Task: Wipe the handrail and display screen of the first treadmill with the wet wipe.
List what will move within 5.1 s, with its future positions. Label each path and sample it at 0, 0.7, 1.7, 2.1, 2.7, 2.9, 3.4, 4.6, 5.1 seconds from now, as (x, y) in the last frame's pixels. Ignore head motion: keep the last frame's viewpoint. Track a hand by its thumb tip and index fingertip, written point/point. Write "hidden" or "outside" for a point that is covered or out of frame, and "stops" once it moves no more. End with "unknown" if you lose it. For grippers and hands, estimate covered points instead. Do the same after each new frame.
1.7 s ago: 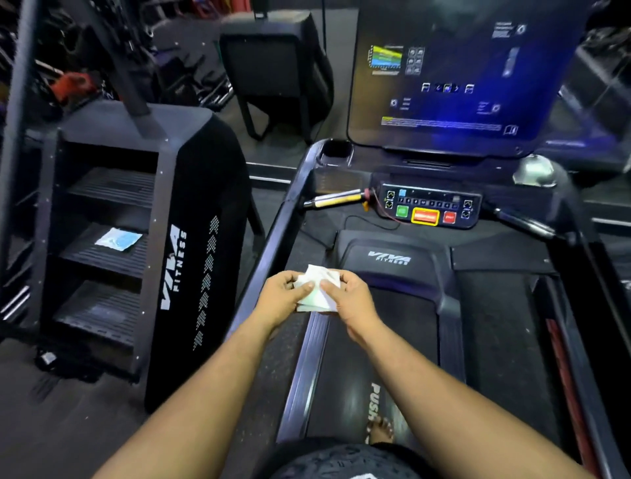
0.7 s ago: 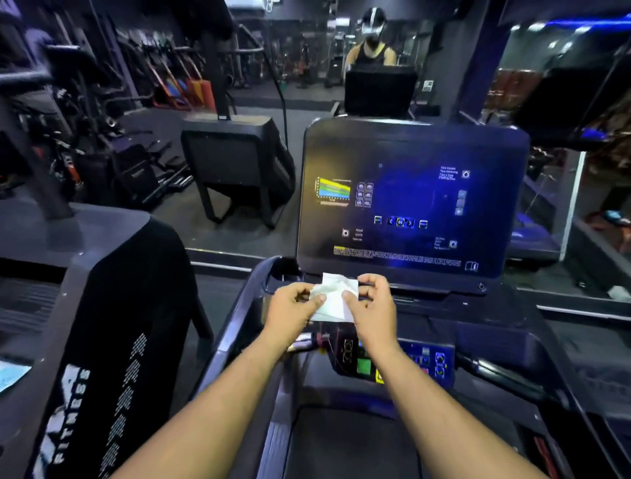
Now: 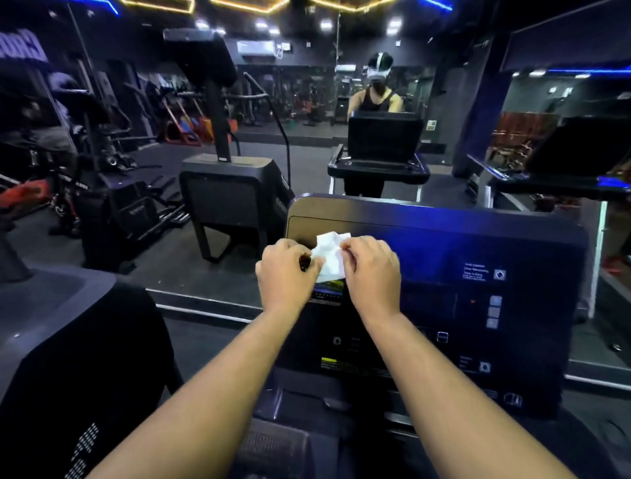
white wet wipe: (330, 256) (310, 222) (324, 265) (308, 237) (314, 274) (298, 365) (307, 373) (332, 269) (351, 226)
left hand: (319, 258)/(310, 259) (289, 246)/(282, 225) (280, 259)/(282, 238) (275, 271)/(277, 255) (275, 307)/(276, 287) (278, 324)/(275, 300) (287, 344)/(275, 305) (308, 314)/(301, 274) (319, 299)/(312, 259)
right hand: (344, 251)/(346, 251) (290, 265)/(304, 225) (290, 309)/(320, 263) (279, 290)/(299, 233) (284, 328)/(305, 271) (286, 424)/(291, 362) (282, 432)/(298, 372) (315, 320)/(326, 265) (319, 264)/(341, 222)

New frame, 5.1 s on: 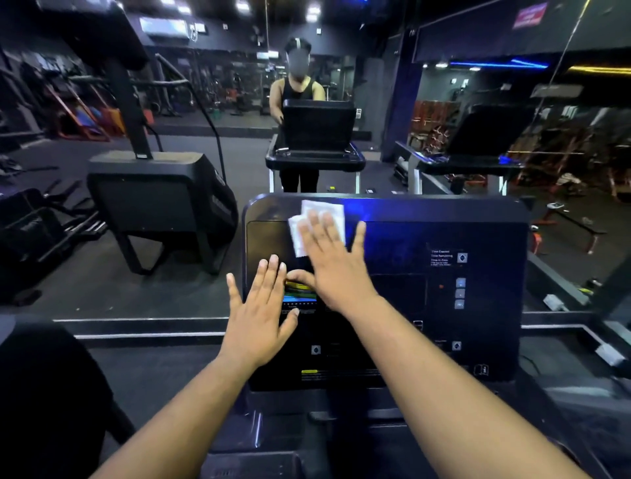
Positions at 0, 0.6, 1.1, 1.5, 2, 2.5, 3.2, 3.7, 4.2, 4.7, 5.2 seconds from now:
white wet wipe: (317, 226) (367, 228) (434, 244) (493, 219) (470, 260) (454, 300) (423, 351) (459, 343) (509, 260) (495, 313) (482, 385)
left hand: (293, 309)/(278, 266) (336, 300)/(325, 256) (371, 301)/(357, 256) (371, 300)/(357, 255) (370, 313)/(355, 267) (356, 347)/(344, 298) (364, 346)/(347, 297) (380, 345)/(362, 297) (385, 342)/(366, 294) (389, 347)/(376, 301) (379, 370)/(367, 321)
right hand: (289, 272)/(306, 223) (335, 280)/(355, 224) (390, 290)/(424, 240) (440, 247)/(484, 212) (420, 301)/(459, 256) (401, 343)/(443, 298) (395, 402)/(417, 344) (419, 383)/(452, 334) (459, 298)/(499, 253) (451, 349)/(488, 304) (435, 419)/(476, 377)

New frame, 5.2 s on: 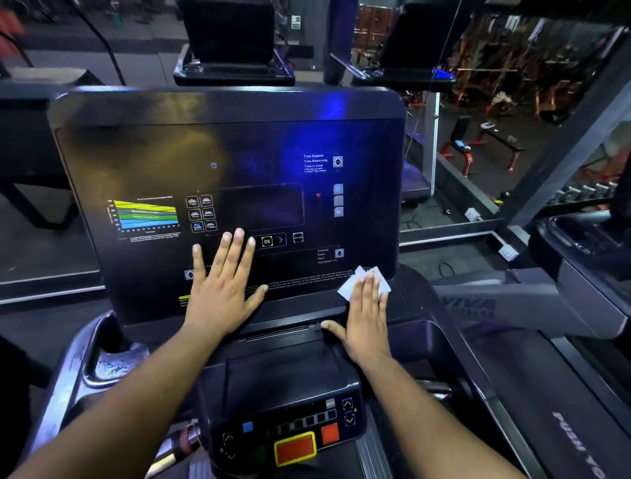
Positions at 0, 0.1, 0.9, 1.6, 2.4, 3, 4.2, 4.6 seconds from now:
white wet wipe: (364, 285) (346, 280) (319, 231) (322, 287) (265, 289) (248, 154) (225, 301) (180, 187)
left hand: (262, 285)/(245, 239) (260, 289)/(243, 243) (260, 278)/(242, 232) (258, 277)/(240, 231) (222, 270)/(195, 221) (195, 273)/(164, 223) (162, 303)/(131, 254) (157, 287)/(121, 236)
right hand: (320, 320)/(362, 279) (302, 324)/(341, 275) (279, 283)/(312, 226) (287, 346)/(313, 285) (254, 351)/(255, 285) (221, 226)/(236, 151) (205, 370)/(216, 299) (149, 254)/(169, 179)

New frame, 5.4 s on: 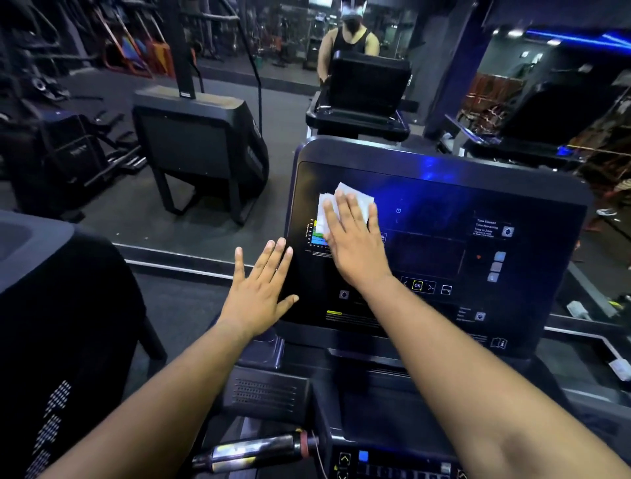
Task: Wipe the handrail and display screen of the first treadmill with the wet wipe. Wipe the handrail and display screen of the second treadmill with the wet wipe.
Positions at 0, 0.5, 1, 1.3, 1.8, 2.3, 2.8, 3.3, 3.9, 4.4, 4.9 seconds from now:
white wet wipe: (344, 209) (335, 173) (320, 337) (377, 355) (395, 366) (493, 365) (432, 363) (435, 368) outside hidden hidden
left hand: (294, 293)/(284, 248) (288, 299)/(275, 256) (285, 342)/(274, 290) (315, 367)/(313, 315) (351, 386)/(349, 335) (402, 391)/(401, 340) (393, 388)/(395, 341) (408, 394)/(398, 346) outside unknown
right hand: (329, 233)/(331, 201) (308, 208)/(322, 163) (311, 369)/(308, 332) (368, 383)/(369, 348) (392, 394)/(388, 361) (459, 391)/(485, 355) (415, 395)/(419, 356) (434, 387)/(424, 369) outside unknown

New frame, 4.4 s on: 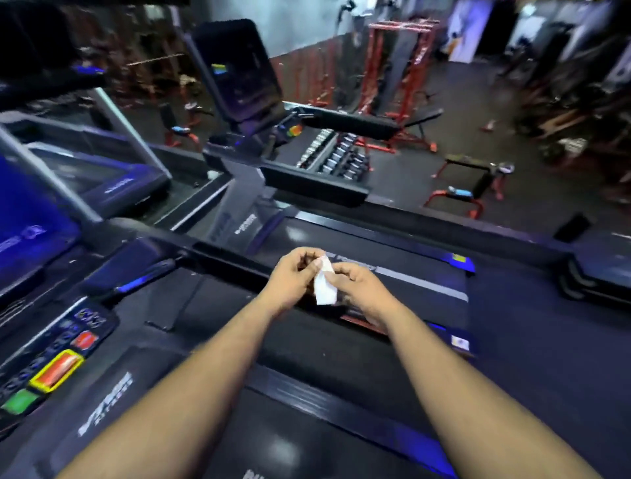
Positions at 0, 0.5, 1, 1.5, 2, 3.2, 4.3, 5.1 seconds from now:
white wet wipe: (324, 281) (630, 340) outside outside outside (525, 248) (393, 282) (341, 282)
left hand: (318, 263)/(324, 259) (612, 329)/(614, 338) outside outside outside (520, 251)/(522, 253) (388, 288)/(388, 292) (336, 288)/(314, 292)
right hand: (326, 275)/(322, 275) outside/(630, 337) outside outside outside (528, 246)/(525, 245) (392, 280)/(393, 281) (371, 296)/(333, 292)

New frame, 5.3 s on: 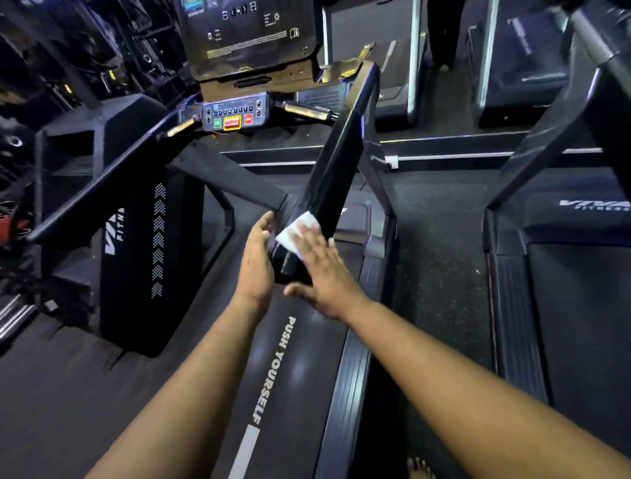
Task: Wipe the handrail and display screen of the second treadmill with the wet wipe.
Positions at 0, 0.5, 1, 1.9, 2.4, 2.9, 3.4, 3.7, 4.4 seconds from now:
white wet wipe: (299, 234) (323, 252) (308, 238) (328, 215) (328, 192) (338, 192) (347, 174) (338, 178) (337, 141)
left hand: (269, 232)/(273, 215) (284, 240)/(290, 217) (289, 237)/(291, 218) (304, 225)/(302, 194) (315, 208)/(309, 180) (320, 200)/(314, 174) (317, 201)/(314, 173) (318, 198)/(315, 170) (326, 186)/(322, 156)
right hand: (284, 280)/(297, 227) (301, 273)/(327, 243) (284, 272)/(312, 231) (309, 234)/(324, 212) (314, 218)/(325, 192) (326, 202)/(333, 193) (346, 169)/(349, 178) (322, 197)/(333, 178) (330, 145)/(333, 139)

